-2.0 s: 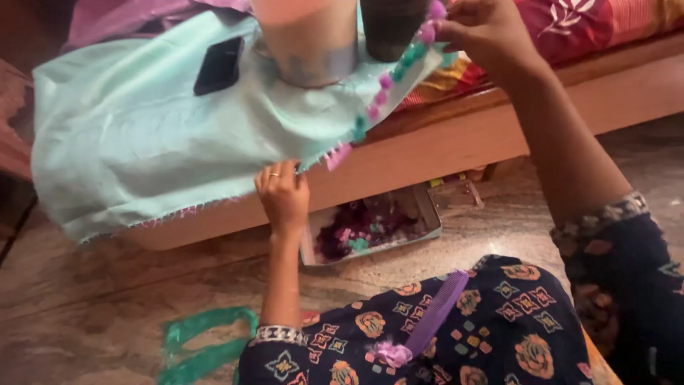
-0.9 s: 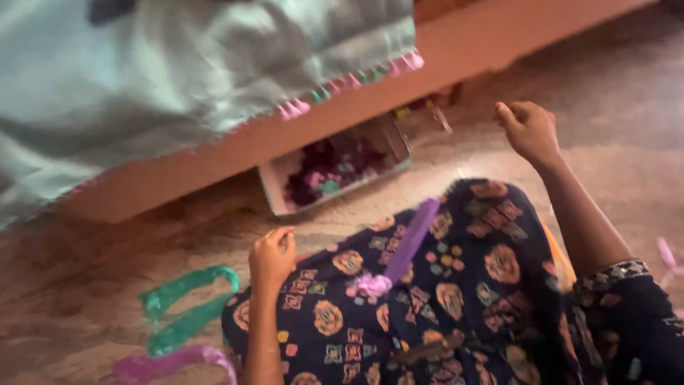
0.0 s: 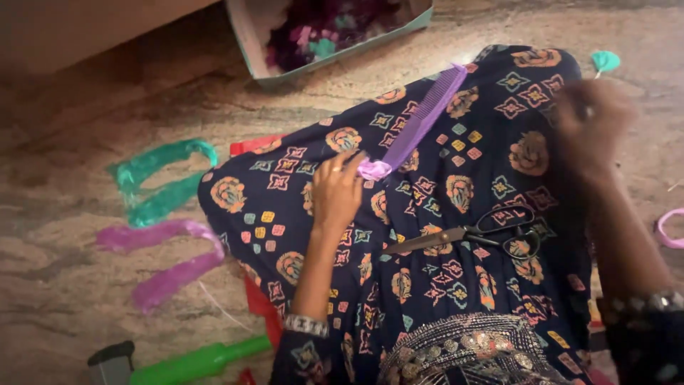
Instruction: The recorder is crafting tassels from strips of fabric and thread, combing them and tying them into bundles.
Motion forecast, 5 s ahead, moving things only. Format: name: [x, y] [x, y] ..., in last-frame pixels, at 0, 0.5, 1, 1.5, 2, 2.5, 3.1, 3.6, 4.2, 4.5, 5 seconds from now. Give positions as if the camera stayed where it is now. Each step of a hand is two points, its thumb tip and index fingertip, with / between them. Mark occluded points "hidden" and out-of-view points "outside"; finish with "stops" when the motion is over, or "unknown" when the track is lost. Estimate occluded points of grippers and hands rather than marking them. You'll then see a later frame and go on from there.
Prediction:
small pink thread bundle on a needle: [373, 169] [353, 173] [235, 229] [227, 232] [203, 216] [276, 184] [293, 180] [339, 206] [342, 193] [339, 159] [341, 141]
purple comb: [424, 118] [419, 120] [421, 135] [400, 168] [401, 171] [377, 165] stops
left hand: [357, 175]/[355, 156] [337, 176]/[336, 166] [219, 249]/[219, 248] [228, 245]/[194, 234] [181, 220]/[178, 220] [245, 181]/[246, 176] [268, 178]/[273, 169] [300, 179]/[309, 174] [326, 181]/[333, 173] [331, 220]/[320, 203] [353, 225]/[359, 217]
right hand: [565, 107]/[566, 103] [423, 142]/[397, 121] [420, 155]/[399, 138] [401, 192]/[378, 176] [406, 194]/[379, 178] [278, 189]/[274, 183] [314, 207]/[292, 196] [312, 202]/[299, 190] [314, 153]/[309, 149] [315, 123]/[316, 117] [286, 86]/[295, 80]

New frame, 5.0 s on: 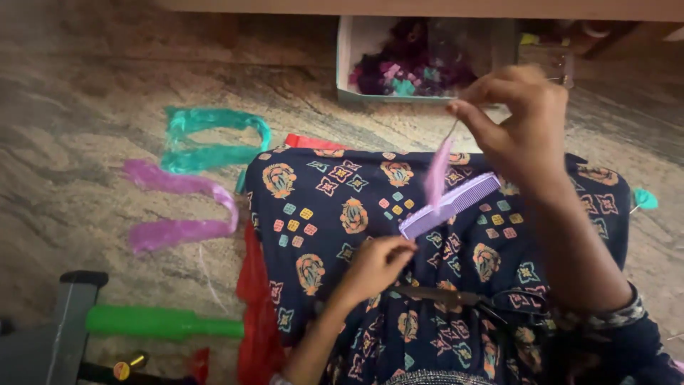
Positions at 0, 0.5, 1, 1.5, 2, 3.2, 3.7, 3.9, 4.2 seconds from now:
small pink thread bundle on a needle: [437, 173] [341, 211] [346, 228] stops
black-handled scissors: [466, 299] [466, 299] [466, 299] [466, 299] [466, 299] [483, 310] [487, 374] outside outside
thick teal thread skein: [215, 139] [215, 139] [215, 139] [204, 148] [254, 123] hidden hidden hidden [455, 81]
left hand: [413, 252]/[418, 247] [246, 206]/[245, 199] [282, 183]/[268, 165] [288, 178]/[275, 162] [282, 144]/[220, 115] unknown
right hand: [446, 109]/[455, 107] [341, 273]/[319, 267] [273, 147]/[278, 135] [262, 137]/[264, 135] [261, 79]/[261, 82] [470, 320]/[456, 297] [485, 335]/[489, 322] [506, 217]/[606, 140] [510, 206]/[495, 227]

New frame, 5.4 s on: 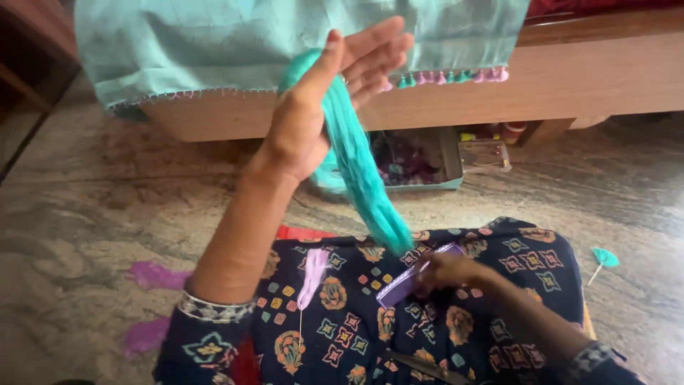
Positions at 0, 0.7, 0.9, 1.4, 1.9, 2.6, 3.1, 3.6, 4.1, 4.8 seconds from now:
thick teal thread skein: [342, 139] [365, 140] [368, 138] [370, 138] [367, 140] [356, 141] [364, 158] [356, 137] [350, 152] [354, 140]
left hand: [337, 37]/[393, 31] [385, 70]/[413, 67] [385, 65]/[414, 65] [379, 62]/[413, 67] [382, 61]/[388, 57] [382, 69]/[386, 64] [371, 69]/[403, 79] [407, 65]/[450, 74] [425, 80]/[453, 78] [421, 84]/[441, 92]
right hand: [421, 276]/[415, 269] [395, 150]/[395, 145] [416, 127]/[409, 128] [404, 141]/[404, 139] [406, 130]/[397, 133] [395, 136]/[389, 131] [413, 154]/[401, 161] [435, 323]/[400, 295] [439, 326]/[392, 292] [431, 345]/[380, 290]

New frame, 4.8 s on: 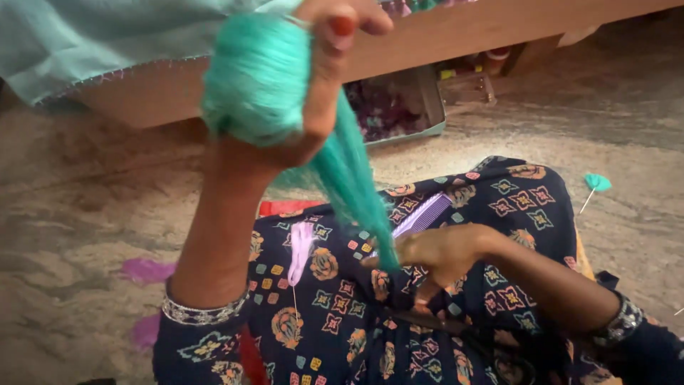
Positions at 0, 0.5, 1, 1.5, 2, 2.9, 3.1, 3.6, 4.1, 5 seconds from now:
thick teal thread skein: [294, 112] [291, 123] [297, 122] [249, 114] [250, 114] [311, 135] [303, 135] [277, 125] [295, 129] [214, 144]
thin teal thread strand: hidden hidden hidden [349, 116] [367, 154] [386, 150] [380, 134] [382, 150] [343, 192] [336, 156]
left hand: [330, 35]/[368, 39] [328, 51]/[356, 46] [356, 51]/[366, 51] [245, 8]/[273, 26] [245, 16]/[271, 27] [341, 47]/[351, 64] [328, 43]/[346, 52] [284, 36]/[346, 44] [357, 66]/[375, 61] [179, 60]/[211, 63]
right hand: [420, 306]/[362, 261] [426, 311]/[394, 295] [427, 176]/[420, 175] [413, 152]/[406, 157] [436, 203]/[429, 207] [370, 141]/[360, 139] [377, 136]/[372, 151] [434, 218]/[427, 224] [440, 172]/[435, 165] [426, 199]/[419, 205]

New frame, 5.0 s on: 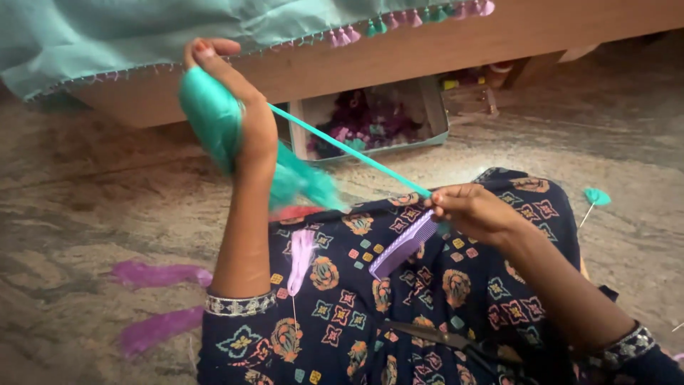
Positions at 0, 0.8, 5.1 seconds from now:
thick teal thread skein: [230, 134] [362, 158] [216, 187]
thin teal thread strand: [351, 152] hidden [519, 143]
left hand: [201, 44]/[231, 50] [381, 88]/[386, 92] [256, 142]/[263, 133]
right hand: [436, 199]/[428, 205] [398, 155]/[383, 147] [521, 157]/[509, 148]

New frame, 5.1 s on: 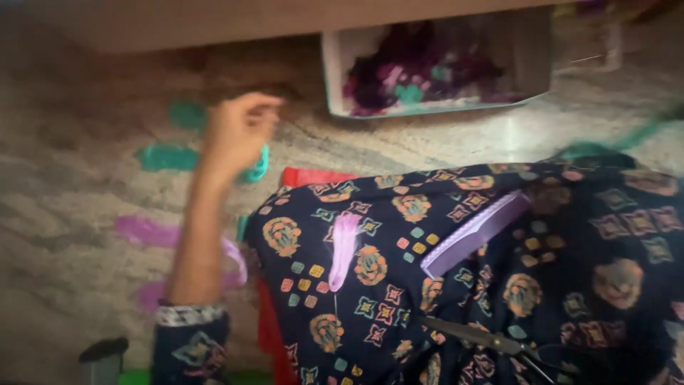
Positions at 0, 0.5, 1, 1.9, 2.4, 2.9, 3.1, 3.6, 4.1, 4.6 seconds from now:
purple comb: [476, 234] [476, 234] [476, 234] [476, 234] [476, 234] [549, 284] [647, 302] outside outside [600, 237]
thin teal thread strand: [631, 139] [498, 208] [362, 256] [479, 264] [560, 233] [574, 231] [573, 217] [582, 243] [580, 206] [605, 253]
left hand: [274, 118]/[282, 105] [489, 186]/[498, 182] [248, 236]/[232, 231] [497, 280]/[473, 243] [526, 208]/[524, 197] [545, 184]/[554, 172] [540, 170]/[545, 160] [584, 183]/[591, 167] [529, 177]/[533, 166] [556, 239]/[556, 230]
right hand: [628, 160]/[613, 143] [525, 221]/[509, 219] [498, 241]/[487, 248] [675, 220]/[663, 210] [519, 290]/[516, 271] [555, 313]/[534, 279] [673, 323]/[672, 282] outside outside [664, 283]/[671, 265]

